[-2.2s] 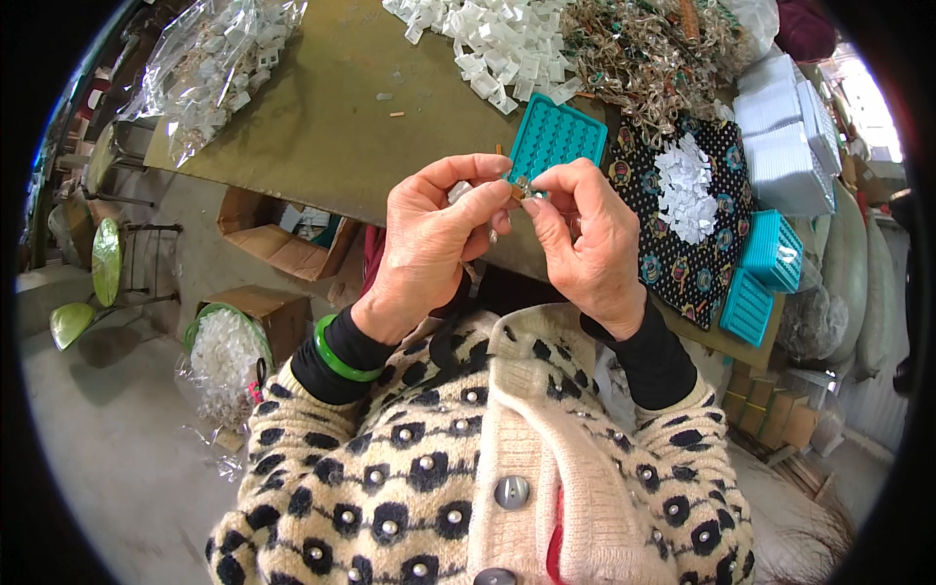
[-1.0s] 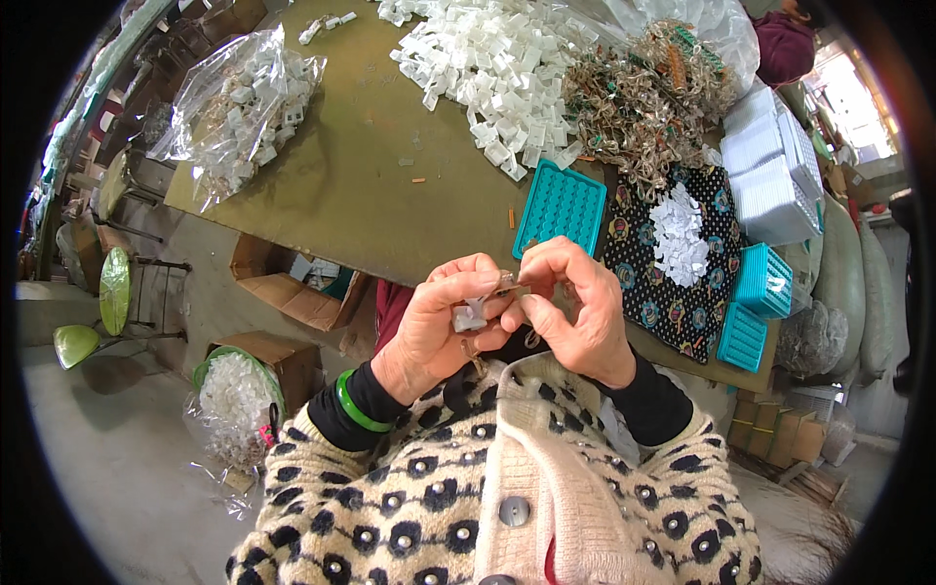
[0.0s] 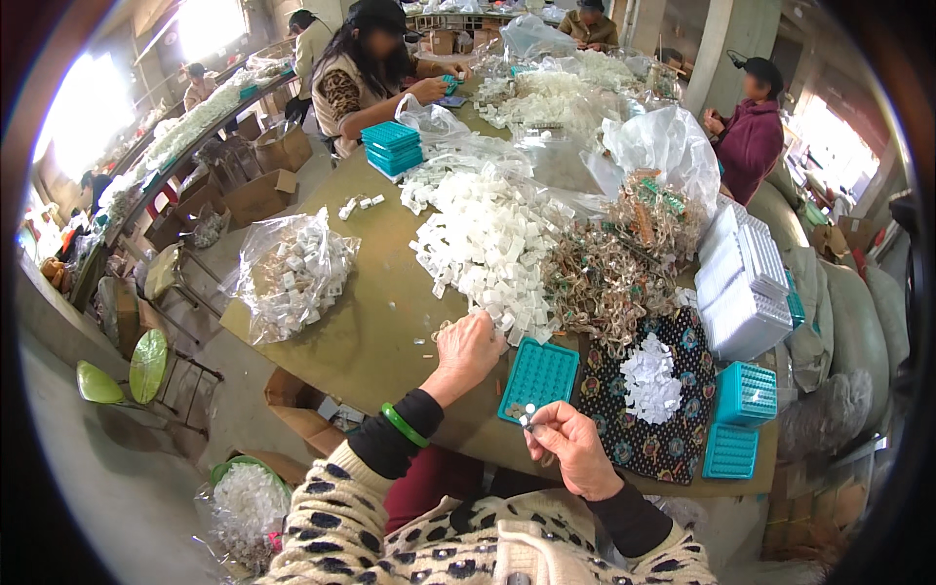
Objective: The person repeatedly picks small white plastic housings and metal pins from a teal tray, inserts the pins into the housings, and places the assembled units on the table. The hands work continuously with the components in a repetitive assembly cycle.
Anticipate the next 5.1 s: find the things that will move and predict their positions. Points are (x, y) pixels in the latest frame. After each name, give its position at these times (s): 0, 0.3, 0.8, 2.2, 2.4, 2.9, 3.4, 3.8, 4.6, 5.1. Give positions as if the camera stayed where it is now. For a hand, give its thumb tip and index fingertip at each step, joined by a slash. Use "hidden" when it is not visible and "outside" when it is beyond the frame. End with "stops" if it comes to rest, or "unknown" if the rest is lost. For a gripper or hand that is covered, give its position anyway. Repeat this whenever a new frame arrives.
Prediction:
white hinged plastic housing: hidden (488, 336) (486, 397) (492, 399) (498, 401) (489, 406) (474, 407) (478, 408) (477, 419) (490, 421)
small circuit board with coiled LED wire: (526, 421) (541, 408) (495, 413) (526, 411) (520, 413) (505, 415) (490, 419) (489, 422) (487, 443) (493, 469)
closed white housing with coiled wire: hidden hidden hidden (472, 434) (475, 421) (464, 422) (447, 425) (443, 431) (449, 438) (460, 461)
left hand: (496, 337)/(483, 334) (491, 343)/(491, 337) (476, 394)/(476, 388) (490, 409)/(500, 389) (496, 415)/(504, 391) (491, 426)/(485, 409) (481, 426)/(471, 414) (480, 424)/(468, 414) (473, 427)/(467, 403) (479, 425)/(488, 416)
right hand: (535, 427)/(534, 424) (546, 404)/(544, 401) (498, 415)/(499, 408) (534, 416)/(534, 412) (527, 415)/(528, 408) (515, 421)/(515, 418) (495, 432)/(497, 425) (498, 429)/(499, 426) (491, 445)/(493, 448) (533, 405)/(535, 400)

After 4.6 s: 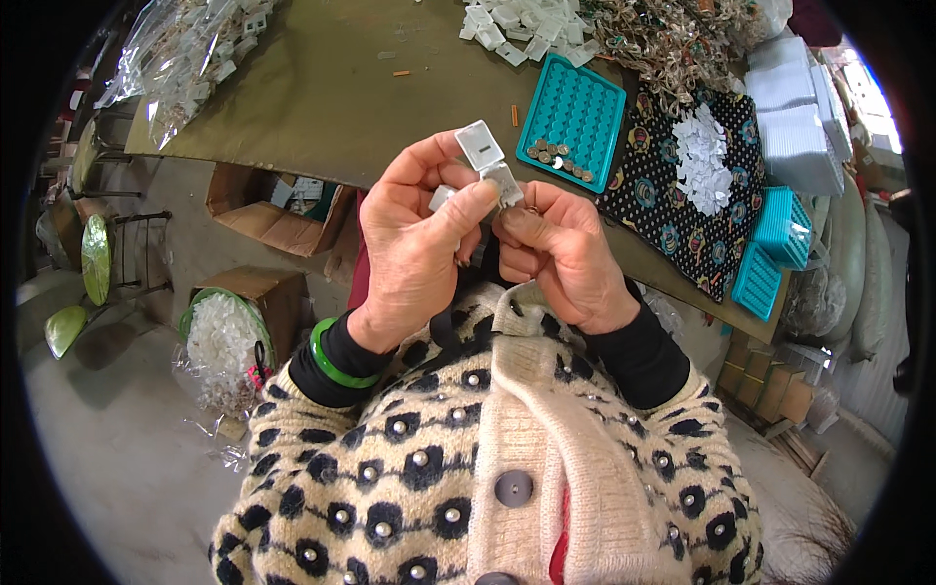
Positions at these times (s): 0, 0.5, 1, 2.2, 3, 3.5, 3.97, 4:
white hinged plastic housing: (490, 164) (507, 169) (503, 185) (532, 161) (528, 165) (538, 153) stops
small circuit board with coiled LED wire: (505, 206) (514, 249) hidden (501, 260) (529, 255) (536, 239) stops
closed white housing with coiled wire: (443, 199) (460, 237) (469, 240) (491, 190) (492, 190) (488, 219) (482, 220) (480, 221)
small silver button battery: hidden hidden (599, 162) (530, 182) hidden hidden hidden hidden
left hand: (486, 178)/(470, 139) (491, 175)/(502, 163) (501, 199)/(497, 186) (526, 199)/(527, 166) (538, 185)/(531, 170) (523, 164)/(533, 150) (517, 166)/(528, 143) (516, 165)/(527, 143)
right hand: (509, 208)/(512, 215) (561, 154)/(565, 146) (603, 167)/(605, 163) (550, 183)/(544, 170) (550, 202)/(545, 170) (585, 171)/(577, 159) (583, 152)/(585, 146) (583, 154)/(587, 147)

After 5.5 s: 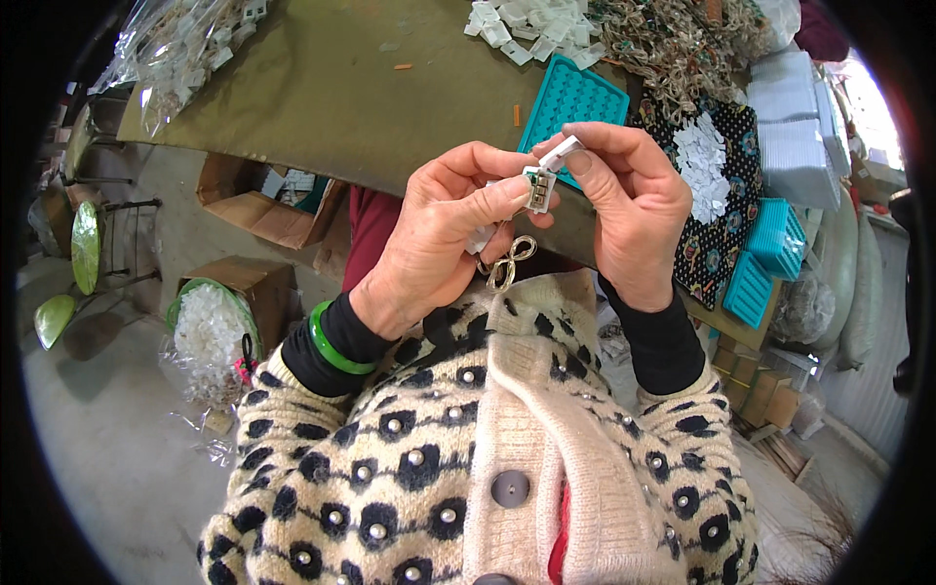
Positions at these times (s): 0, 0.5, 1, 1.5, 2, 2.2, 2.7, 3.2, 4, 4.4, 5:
white hinged plastic housing: (548, 171) (561, 176) (568, 205) (554, 196) (529, 193) (529, 197) (536, 193) (542, 200) (546, 208) (537, 212) (533, 215)
small circuit board with coiled LED wire: (510, 260) (551, 266) (513, 261) (509, 232) (543, 255) (533, 258) (532, 248) (540, 251) (534, 258) (523, 273) (519, 271)
closed white housing with coiled wire: (480, 238) (497, 236) (534, 244) (512, 257) (481, 237) (480, 239) (483, 236) (492, 239) (494, 248) (485, 251) (483, 252)
small white plastic tab: hidden hidden hidden hidden hidden hidden (673, 176) (578, 193) (563, 209) (555, 210) hidden
left hand: (519, 179)/(530, 166) (529, 177)/(533, 164) (544, 182)/(541, 207) (524, 171)/(524, 200) (511, 190)/(515, 173) (514, 189)/(517, 173) (513, 181)/(527, 167) (527, 186)/(541, 174) (533, 188)/(545, 188) (521, 192)/(539, 195) (521, 194)/(534, 199)
right hand: (571, 152)/(567, 125) (556, 190)/(567, 158) (544, 208)/(570, 178) (526, 202)/(548, 174) (682, 187)/(686, 179) (674, 194)/(679, 189) (673, 181)/(673, 179) (597, 189)/(593, 184) (574, 211)/(578, 204) (566, 211)/(567, 202) (555, 211)/(558, 205)

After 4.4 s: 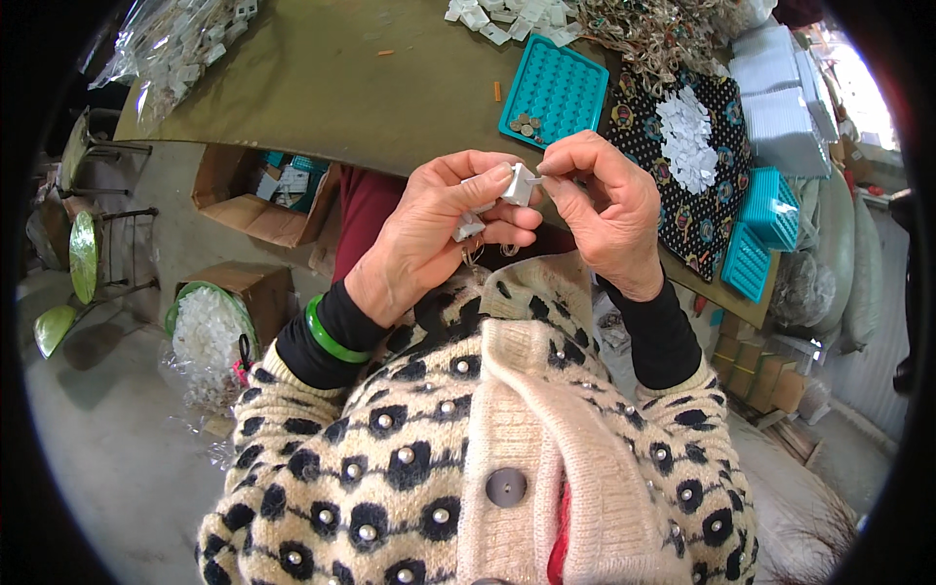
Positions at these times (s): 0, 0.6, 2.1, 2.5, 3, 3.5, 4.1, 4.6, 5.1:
white hinged plastic housing: hidden hidden hidden (549, 30) (517, 13) (454, 32) (455, 58) (460, 86) (444, 95)
small circuit board with coiled LED wire: hidden hidden hidden hidden hidden (496, 44) (513, 38) (489, 89) (501, 119)
left hand: (501, 164)/(520, 168) (502, 167)/(516, 173) (259, 3)/outside (448, 109)/(423, 141) (480, 71)/(476, 52) (468, 39)/(471, 31) (490, 67)/(467, 67) (474, 87)/(448, 75) (470, 107)/(443, 93)
right hand: (548, 182)/(548, 171) (538, 183)/(539, 175) (590, 162)/(594, 167) (574, 42)/(570, 40) (534, 9)/(543, 19) (521, 35)/(513, 34) (548, 27)/(536, 24) (514, 85)/(513, 61) (518, 135)/(506, 92)

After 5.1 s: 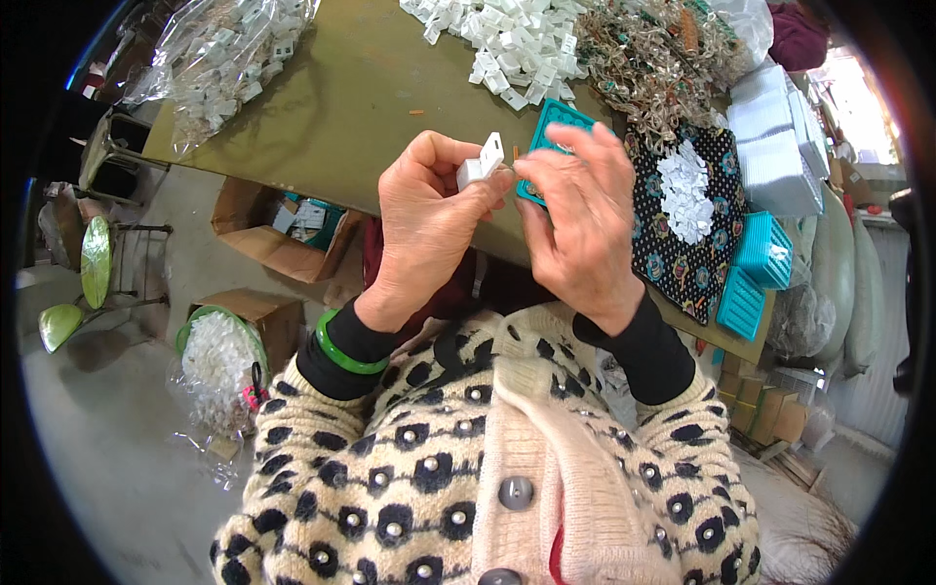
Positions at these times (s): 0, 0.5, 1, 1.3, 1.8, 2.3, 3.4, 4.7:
white hinged plastic housing: (481, 162) (497, 182) (507, 177) (519, 176) (544, 188) (537, 169) (504, 173) (505, 171)
small circuit board with coiled LED wire: (529, 185) (537, 212) (543, 203) (555, 205) (552, 233) (550, 206) (534, 224) (531, 199)
left hand: (503, 174)/(481, 160) (521, 200)/(503, 189) (526, 196)/(516, 186) (535, 193)/(532, 175) (540, 204)/(542, 170) (533, 192)/(533, 152) (494, 204)/(501, 168) (504, 183)/(504, 174)
right hand: (543, 200)/(536, 166) (547, 208)/(549, 208) (558, 213)/(561, 201) (570, 191)/(572, 187) (551, 184)/(554, 177) (564, 181)/(560, 177) (542, 194)/(539, 188) (535, 203)/(541, 197)

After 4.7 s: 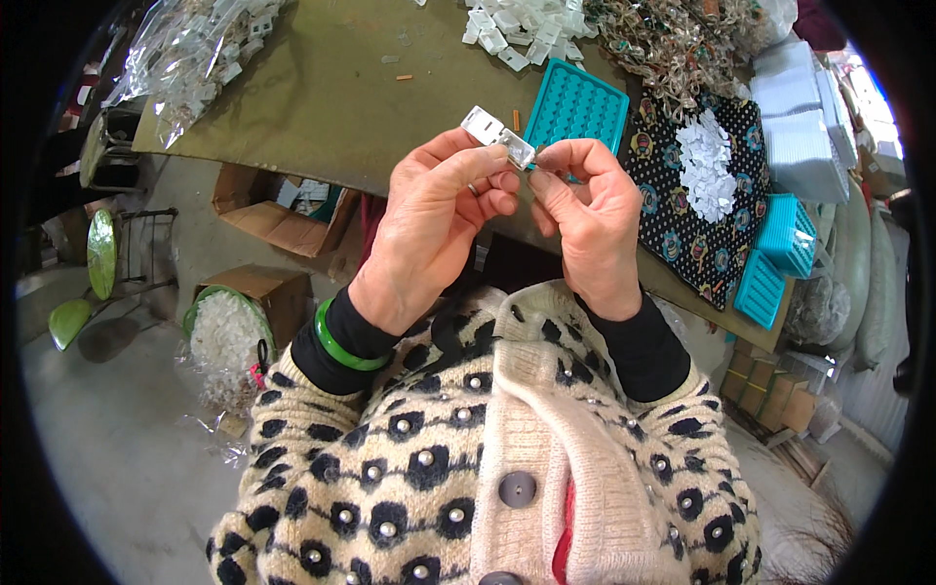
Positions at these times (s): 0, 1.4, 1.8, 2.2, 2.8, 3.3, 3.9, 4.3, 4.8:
white hinged plastic housing: (499, 137) (499, 188) (517, 142) (536, 151) (535, 159) (495, 147) (506, 137) (513, 132) (536, 140)
small circuit board with coiled LED wire: (529, 168) (503, 242) (503, 221) (514, 223) (534, 210) (514, 213) (515, 214) (524, 209) (543, 215)
small silver button battery: hidden (556, 154) (556, 151) (534, 168) hidden hidden hidden hidden hidden
left hand: (497, 150)/(498, 140) (494, 204)/(495, 181) (509, 172)/(513, 140) (529, 185)/(529, 153) (527, 177)/(522, 161) (487, 153)/(494, 143) (483, 148)/(504, 131) (489, 147)/(510, 126) (514, 158)/(531, 133)
right hand: (535, 173)/(541, 166) (564, 158)/(564, 154) (564, 156)/(565, 149) (550, 175)/(545, 159) (560, 184)/(565, 171) (573, 168)/(577, 155) (570, 182)/(571, 172) (581, 167)/(579, 152) (580, 158)/(582, 148)

